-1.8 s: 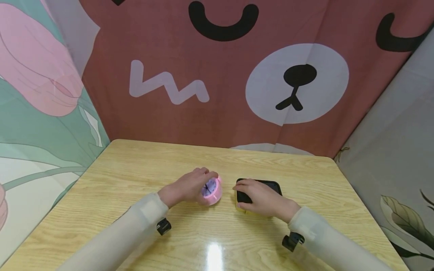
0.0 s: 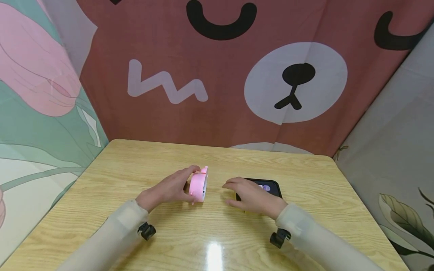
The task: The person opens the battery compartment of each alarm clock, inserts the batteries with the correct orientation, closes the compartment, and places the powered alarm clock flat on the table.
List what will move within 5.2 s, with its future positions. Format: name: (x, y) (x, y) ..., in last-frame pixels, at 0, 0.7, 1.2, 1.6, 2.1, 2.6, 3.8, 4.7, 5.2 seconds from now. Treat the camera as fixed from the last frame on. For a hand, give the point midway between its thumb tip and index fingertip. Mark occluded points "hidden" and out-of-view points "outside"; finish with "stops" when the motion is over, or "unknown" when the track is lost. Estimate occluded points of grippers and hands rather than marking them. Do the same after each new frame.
pink round alarm clock: (199, 185) (199, 186) (200, 187) (200, 187) (202, 187) (205, 187) (207, 188) (211, 188) (211, 188)
right hand: (226, 195) (222, 194) (220, 194) (221, 195) (222, 194) (221, 192) (217, 198) (221, 195) (221, 195)

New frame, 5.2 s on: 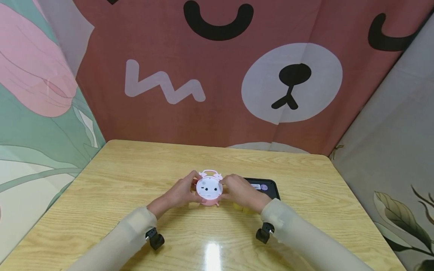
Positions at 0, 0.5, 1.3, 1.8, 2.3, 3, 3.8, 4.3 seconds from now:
right hand: (219, 195) (220, 197) (219, 197) (219, 196) (214, 193) (209, 196) (212, 198) (213, 196)

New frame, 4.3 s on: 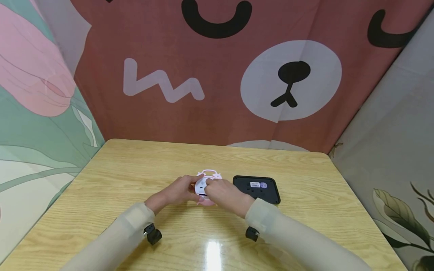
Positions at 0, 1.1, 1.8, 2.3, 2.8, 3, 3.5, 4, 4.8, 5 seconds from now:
white battery cover: (203, 194) hidden hidden hidden (214, 220) (213, 224) (213, 226) (214, 226) (219, 226) (219, 226)
right hand: (213, 195) (215, 193) (220, 199) (223, 208) (223, 220) (222, 224) (224, 225) (219, 228) (218, 192) (218, 190)

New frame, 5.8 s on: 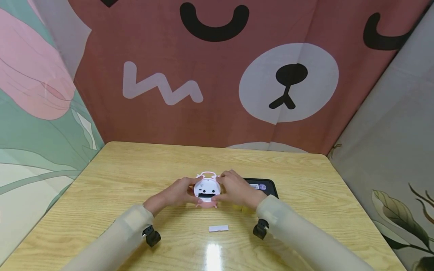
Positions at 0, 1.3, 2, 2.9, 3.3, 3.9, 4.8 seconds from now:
black and copper battery: hidden hidden (181, 189) (182, 185) (182, 183) (184, 173) (199, 177)
left hand: (205, 189) (198, 183) (185, 180) (182, 189) (183, 188) (185, 178) (201, 180)

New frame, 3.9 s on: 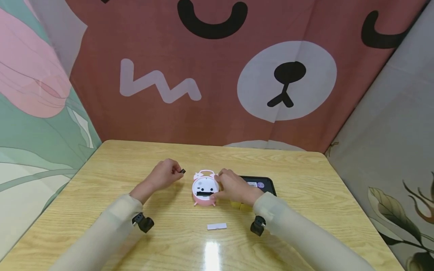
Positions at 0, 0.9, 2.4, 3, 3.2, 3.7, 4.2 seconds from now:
black and copper battery: (182, 172) (198, 176) (207, 190) (209, 193) (209, 192) stops
left hand: (183, 176) (199, 178) (208, 192) (209, 195) (215, 197) (208, 193) (202, 191)

